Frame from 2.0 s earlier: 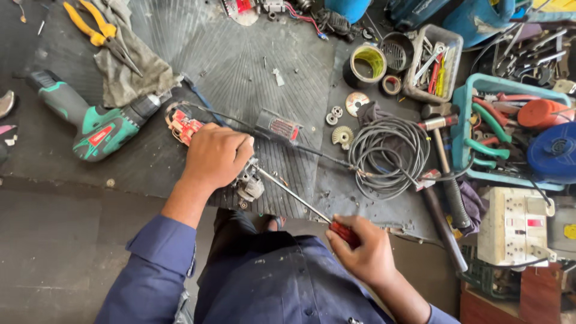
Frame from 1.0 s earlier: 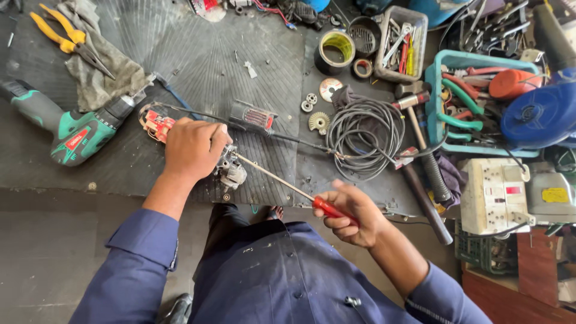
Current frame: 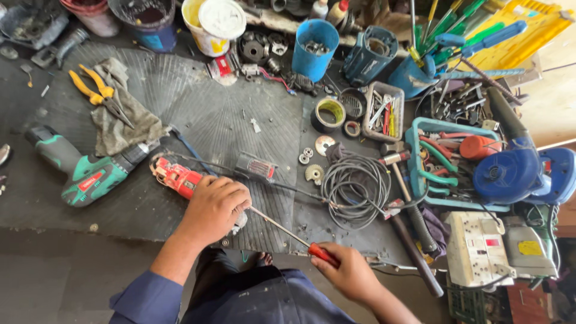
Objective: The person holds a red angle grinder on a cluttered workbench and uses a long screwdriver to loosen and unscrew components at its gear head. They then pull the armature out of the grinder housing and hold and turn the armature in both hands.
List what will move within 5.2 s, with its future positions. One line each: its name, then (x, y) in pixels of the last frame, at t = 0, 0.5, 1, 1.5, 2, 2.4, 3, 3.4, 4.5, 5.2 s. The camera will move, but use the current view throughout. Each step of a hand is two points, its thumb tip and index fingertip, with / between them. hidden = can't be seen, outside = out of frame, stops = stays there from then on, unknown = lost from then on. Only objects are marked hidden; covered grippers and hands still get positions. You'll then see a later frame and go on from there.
long red-handled screwdriver: (297, 238) (299, 237) (297, 235) (299, 235) (296, 238) (297, 235) (315, 242) (298, 238) (294, 240) (297, 235)
left hand: (248, 206)/(246, 202) (249, 200)/(240, 200) (249, 196)/(240, 197) (247, 195)/(240, 196) (229, 187)/(226, 155) (247, 205)/(243, 201) (301, 257)/(305, 237) (276, 225)/(274, 203) (268, 226)/(271, 212) (272, 221)/(271, 206)
right hand: (316, 260)/(314, 260) (320, 262)/(320, 242) (316, 259)/(313, 246) (318, 257)/(319, 236) (316, 257)/(308, 256) (324, 246)/(314, 239) (313, 252)/(315, 231) (318, 266)/(318, 246) (316, 264)/(310, 252) (322, 255)/(323, 236)

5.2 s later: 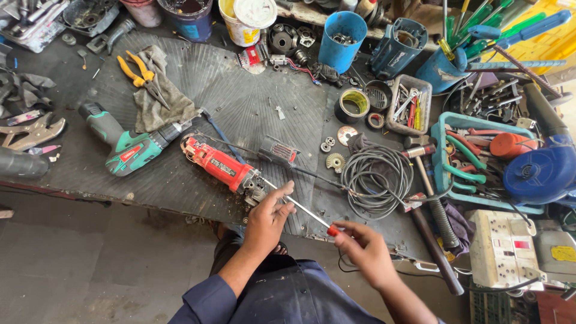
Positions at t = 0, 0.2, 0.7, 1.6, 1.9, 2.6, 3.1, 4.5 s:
long red-handled screwdriver: (316, 218) (317, 214) (319, 214) (317, 219) (320, 216) (327, 211) (327, 212) (317, 220)
red angle grinder: (223, 168) (223, 169) (223, 168) (211, 163) (219, 164) (229, 165) stops
left hand: (293, 203)/(292, 188) (293, 201)/(291, 182) (289, 200)/(294, 189) (258, 191)/(255, 168) (261, 193)/(259, 169) (277, 189)/(278, 184) (289, 205)/(293, 185) (273, 193)/(274, 173)
right hand: (339, 238)/(342, 221) (337, 232)/(336, 223) (338, 234)/(337, 224) (334, 233)/(334, 226) (336, 239)/(339, 221) (348, 236)/(347, 215) (350, 231)/(349, 218) (329, 237)/(325, 225)

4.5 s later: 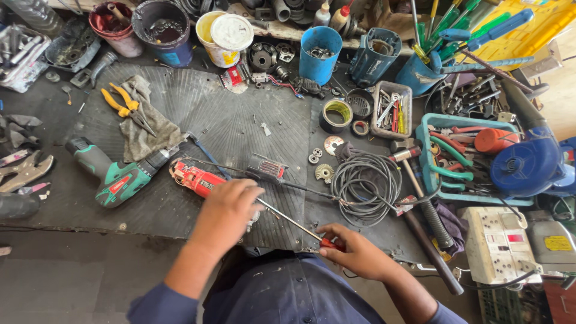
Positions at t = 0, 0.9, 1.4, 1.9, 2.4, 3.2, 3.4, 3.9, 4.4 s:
long red-handled screwdriver: (310, 233) (297, 219) (311, 224) (319, 223) (319, 221) (319, 223) (318, 224) (339, 232) (300, 245)
left hand: (262, 212)/(261, 192) (243, 195)/(243, 197) (246, 199)/(246, 194) (248, 199)/(250, 195) (248, 204)/(248, 194) (271, 176)/(267, 174) (259, 123)/(261, 115) (226, 197)/(225, 178) (247, 223)/(231, 178)
right hand: (323, 249)/(318, 237) (302, 226)/(305, 224) (318, 234)/(323, 234) (325, 231)/(327, 234) (324, 231)/(327, 233) (324, 231)/(325, 233) (323, 232)/(324, 235) (333, 267)/(328, 253) (321, 270)/(309, 246)

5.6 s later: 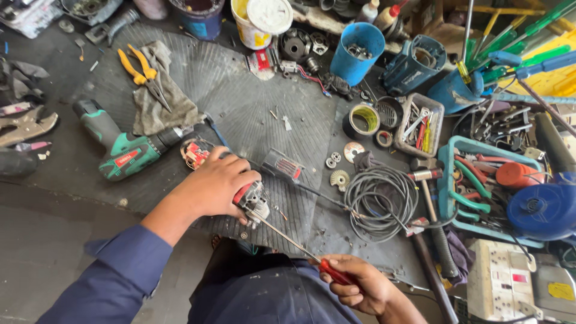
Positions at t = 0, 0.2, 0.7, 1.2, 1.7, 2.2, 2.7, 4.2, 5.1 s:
left hand: (238, 225)/(254, 181) (241, 227)/(258, 177) (244, 227)/(258, 176) (281, 239)/(277, 233) (268, 234)/(265, 237) (266, 237)/(266, 237) (250, 236)/(260, 178) (251, 239)/(268, 212) (253, 233)/(237, 173)
right hand: (335, 264)/(324, 266) (328, 262)/(316, 262) (318, 271)/(317, 248) (341, 263)/(335, 258) (316, 283)/(317, 262) (326, 275)/(315, 269) (322, 278)/(320, 262) (316, 285)/(323, 277) (327, 278)/(319, 274)

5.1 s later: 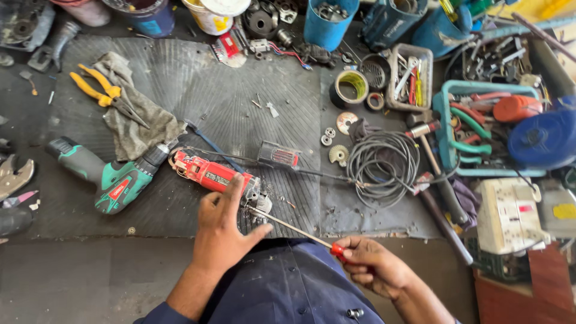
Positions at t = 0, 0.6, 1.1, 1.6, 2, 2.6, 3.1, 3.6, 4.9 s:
left hand: (266, 229)/(235, 177) (265, 226)/(271, 212) (265, 217)/(269, 212) (263, 215)/(269, 210) (269, 224)/(235, 182) (259, 226)/(234, 209) (271, 219)/(281, 226) (271, 219)/(270, 230) (273, 214)/(280, 215)
right hand: (347, 254)/(337, 250) (340, 261)/(341, 242) (348, 263)/(337, 256) (340, 272)/(331, 256) (340, 268)/(335, 248) (337, 258)/(334, 236) (335, 258)/(332, 234) (349, 245)/(334, 248) (340, 255)/(335, 238)

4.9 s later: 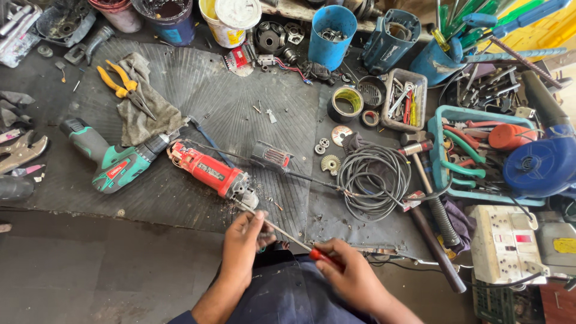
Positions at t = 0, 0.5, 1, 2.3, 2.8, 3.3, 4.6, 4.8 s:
left hand: (259, 216)/(267, 219) (270, 222)/(276, 224) (267, 223)/(274, 216) (251, 213)/(261, 216) (253, 210)/(262, 217) (254, 213)/(260, 219) (267, 227)/(268, 211) (265, 221)/(274, 217)
right hand: (320, 263)/(318, 246) (324, 266)/(320, 246) (322, 273)/(321, 246) (316, 280)/(320, 260) (320, 274)/(316, 262) (316, 275)/(316, 256) (323, 268)/(312, 263) (316, 271)/(316, 252)

